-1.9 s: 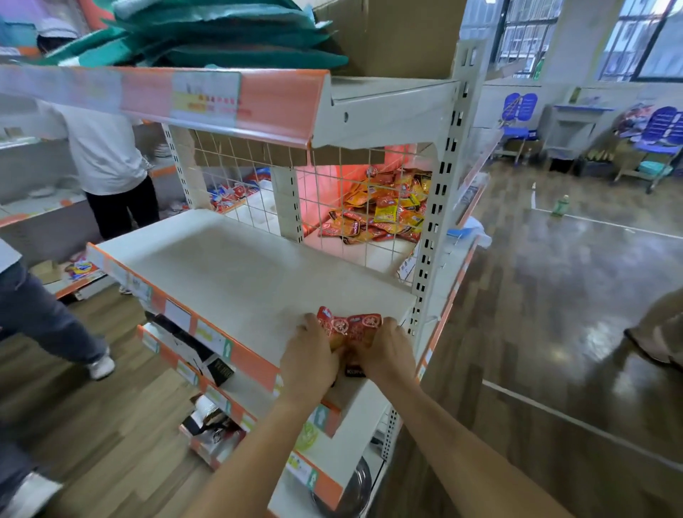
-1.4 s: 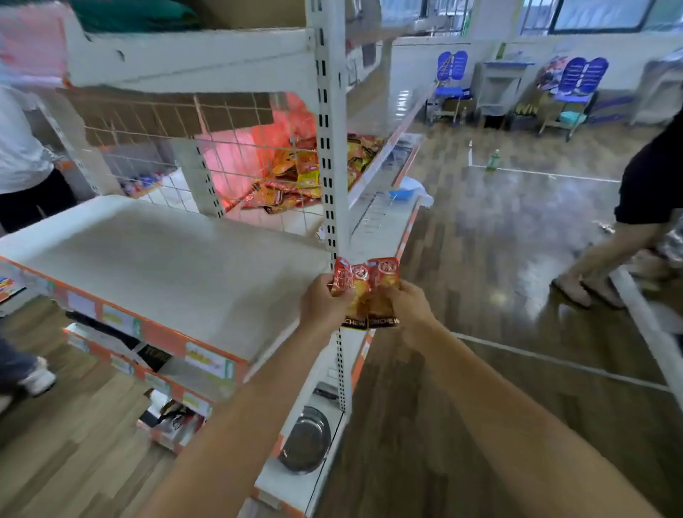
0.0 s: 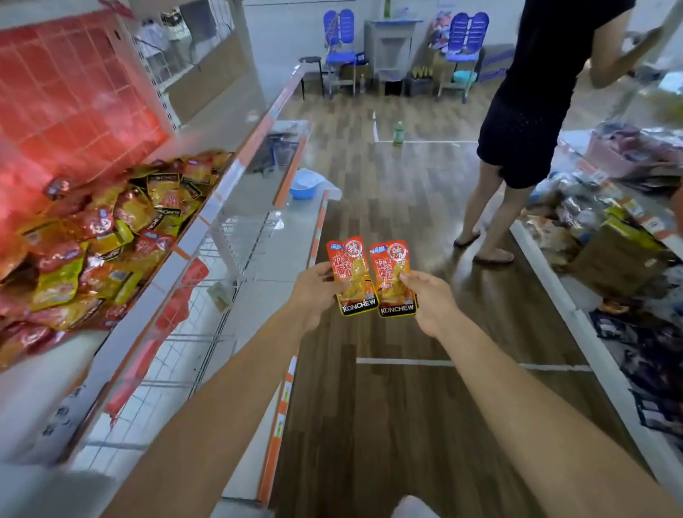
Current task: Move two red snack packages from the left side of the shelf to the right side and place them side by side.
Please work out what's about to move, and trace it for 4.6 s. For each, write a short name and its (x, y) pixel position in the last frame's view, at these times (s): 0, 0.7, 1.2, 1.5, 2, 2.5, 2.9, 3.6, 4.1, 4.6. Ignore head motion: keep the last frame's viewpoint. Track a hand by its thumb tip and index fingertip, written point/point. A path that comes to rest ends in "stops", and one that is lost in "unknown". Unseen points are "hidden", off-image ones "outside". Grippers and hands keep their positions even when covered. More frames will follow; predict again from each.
red KONCHEW snack packet: (351, 276) (374, 160) (358, 111) (353, 99) (339, 75) (309, 55) (276, 59) (262, 71) (268, 67) (267, 67)
red KONCHEW snack packet: (393, 278) (400, 160) (377, 107) (370, 92) (352, 68) (320, 51) (283, 56) (258, 71) stops
left hand: (348, 283)/(344, 270) (375, 159)/(372, 152) (358, 109)/(356, 106) (353, 98)/(353, 94) (340, 73)/(338, 70) (310, 55)/(307, 52) (279, 59)/(274, 57) (265, 69)/(254, 68) (270, 65)/(261, 62) (269, 65)/(259, 64)
right hand: (397, 278)/(396, 275) (405, 162)/(402, 161) (380, 113)/(380, 107) (373, 97)/(372, 93) (355, 70)/(354, 67) (323, 53)/(321, 49) (289, 56)/(284, 53) (263, 63)/(259, 63) stops

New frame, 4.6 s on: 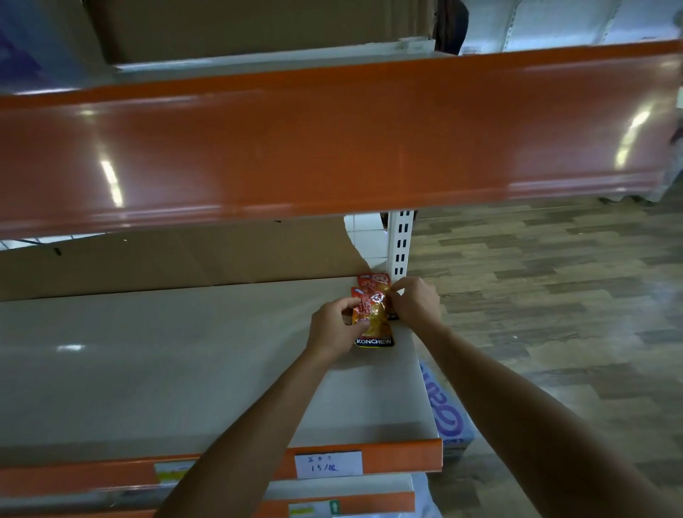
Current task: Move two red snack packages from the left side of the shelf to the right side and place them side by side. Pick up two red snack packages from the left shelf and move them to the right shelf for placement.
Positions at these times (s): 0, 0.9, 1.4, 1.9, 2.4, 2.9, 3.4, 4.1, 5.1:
red KONCHEW snack packet: (372, 317) (383, 308) (377, 308) (377, 308) (378, 299) stops
left hand: (368, 321)/(359, 297) (381, 308)/(369, 284) (383, 316)/(368, 283) (388, 320)/(366, 284) (311, 308)/(306, 287) (70, 393)/(66, 364) outside outside outside
right hand: (390, 292)/(388, 289) (403, 293)/(395, 301) (388, 297)/(380, 281) (387, 301)/(382, 276) (334, 305)/(325, 291) (87, 390)/(95, 363) outside outside outside

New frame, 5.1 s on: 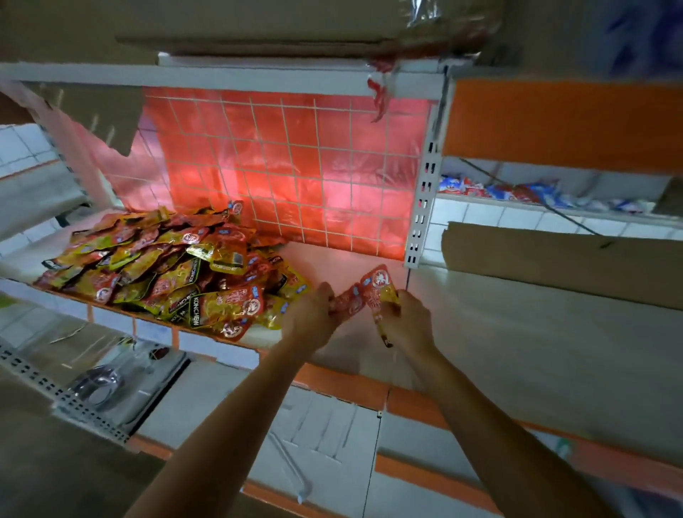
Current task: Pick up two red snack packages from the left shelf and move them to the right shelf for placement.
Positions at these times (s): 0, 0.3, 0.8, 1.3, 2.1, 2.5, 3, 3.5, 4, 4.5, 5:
red KONCHEW snack packet: (346, 304) (434, 319) outside outside outside outside outside outside outside outside outside
red KONCHEW snack packet: (381, 302) (478, 323) outside outside outside outside outside outside outside outside outside
left hand: (347, 309)/(328, 301) (450, 310)/(426, 304) outside outside outside outside outside outside outside outside outside
right hand: (383, 303)/(385, 299) (479, 319)/(479, 311) outside outside outside outside outside outside outside outside outside

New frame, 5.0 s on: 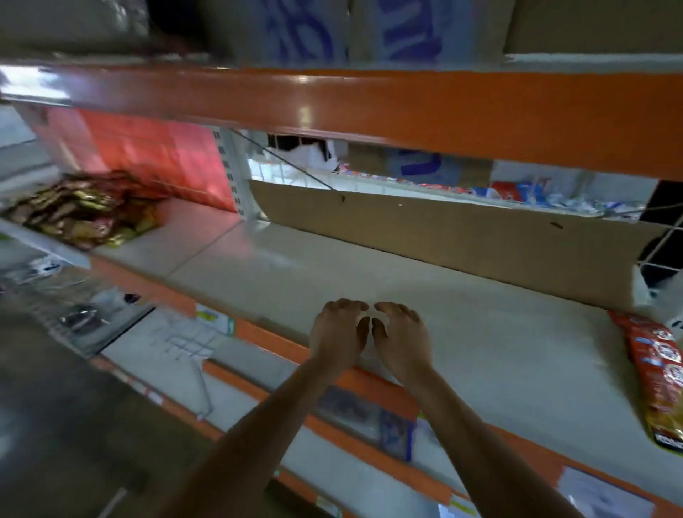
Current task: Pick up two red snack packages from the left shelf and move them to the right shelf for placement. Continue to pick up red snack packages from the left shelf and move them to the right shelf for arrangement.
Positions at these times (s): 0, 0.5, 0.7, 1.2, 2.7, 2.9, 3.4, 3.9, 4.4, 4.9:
red KONCHEW snack packet: hidden hidden hidden hidden (101, 221) (105, 205) (181, 216) (269, 263) (381, 337) (535, 361)
red KONCHEW snack packet: hidden hidden hidden hidden (121, 190) (141, 188) (209, 218) (288, 278) (408, 366) (563, 393)
left hand: (366, 314)/(366, 300) (193, 295)/(195, 280) (156, 278)/(154, 266) (105, 248)/(98, 235) (101, 218)/(93, 214) (107, 204)/(107, 206) (177, 216)/(182, 213) (268, 260)/(276, 254) (382, 331)/(387, 325) (535, 351)/(533, 354)
right hand: (377, 317)/(376, 300) (210, 299)/(213, 286) (166, 281)/(170, 272) (132, 239)/(133, 235) (119, 195)/(132, 198) (140, 198)/(146, 197) (200, 227)/(209, 219) (279, 266)/(293, 282) (408, 355)/(405, 369) (574, 390)/(584, 384)

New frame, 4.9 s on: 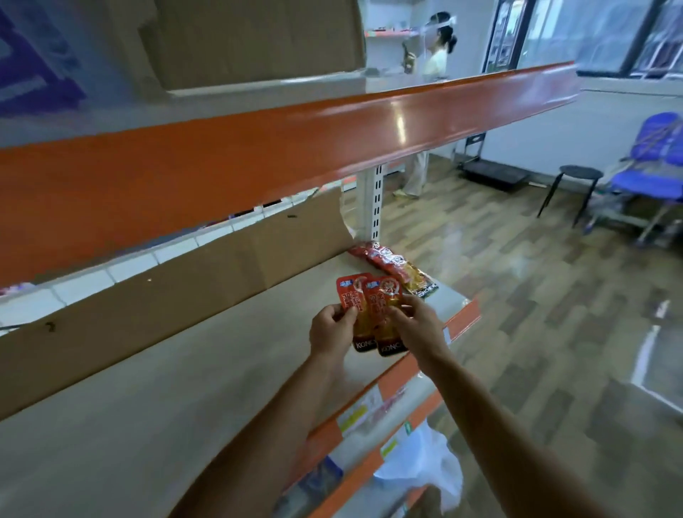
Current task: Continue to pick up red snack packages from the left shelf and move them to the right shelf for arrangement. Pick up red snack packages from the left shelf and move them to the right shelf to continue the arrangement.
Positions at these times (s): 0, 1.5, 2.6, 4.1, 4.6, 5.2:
red KONCHEW snack packet: (357, 312) (416, 285) (410, 266) hidden hidden hidden
red KONCHEW snack packet: (385, 315) (444, 270) (440, 287) hidden hidden hidden
left hand: (353, 306)/(353, 309) (405, 282)/(402, 285) (402, 284)/(398, 287) outside outside unknown
right hand: (388, 307)/(388, 300) (430, 269)/(428, 265) (427, 279)/(424, 274) outside outside unknown

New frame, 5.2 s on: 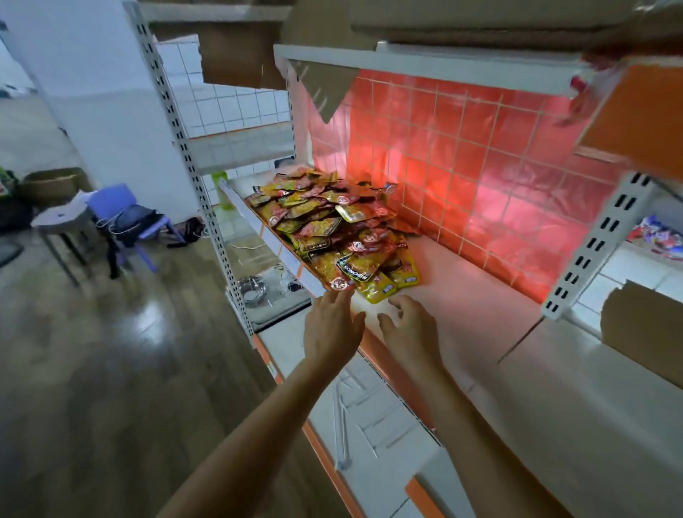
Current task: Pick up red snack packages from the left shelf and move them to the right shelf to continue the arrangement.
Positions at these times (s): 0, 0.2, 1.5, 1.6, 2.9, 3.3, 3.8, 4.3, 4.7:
red KONCHEW snack packet: hidden hidden (392, 207) (398, 210) outside outside hidden hidden hidden
red KONCHEW snack packet: hidden hidden (407, 245) (415, 248) outside hidden hidden hidden hidden
left hand: (363, 310)/(351, 286) (355, 278)/(347, 259) (376, 213)/(383, 206) (382, 210)/(390, 208) outside outside unknown
right hand: (381, 314)/(387, 299) (374, 283)/(378, 275) (396, 255)/(418, 246) (405, 261)/(430, 254) outside unknown

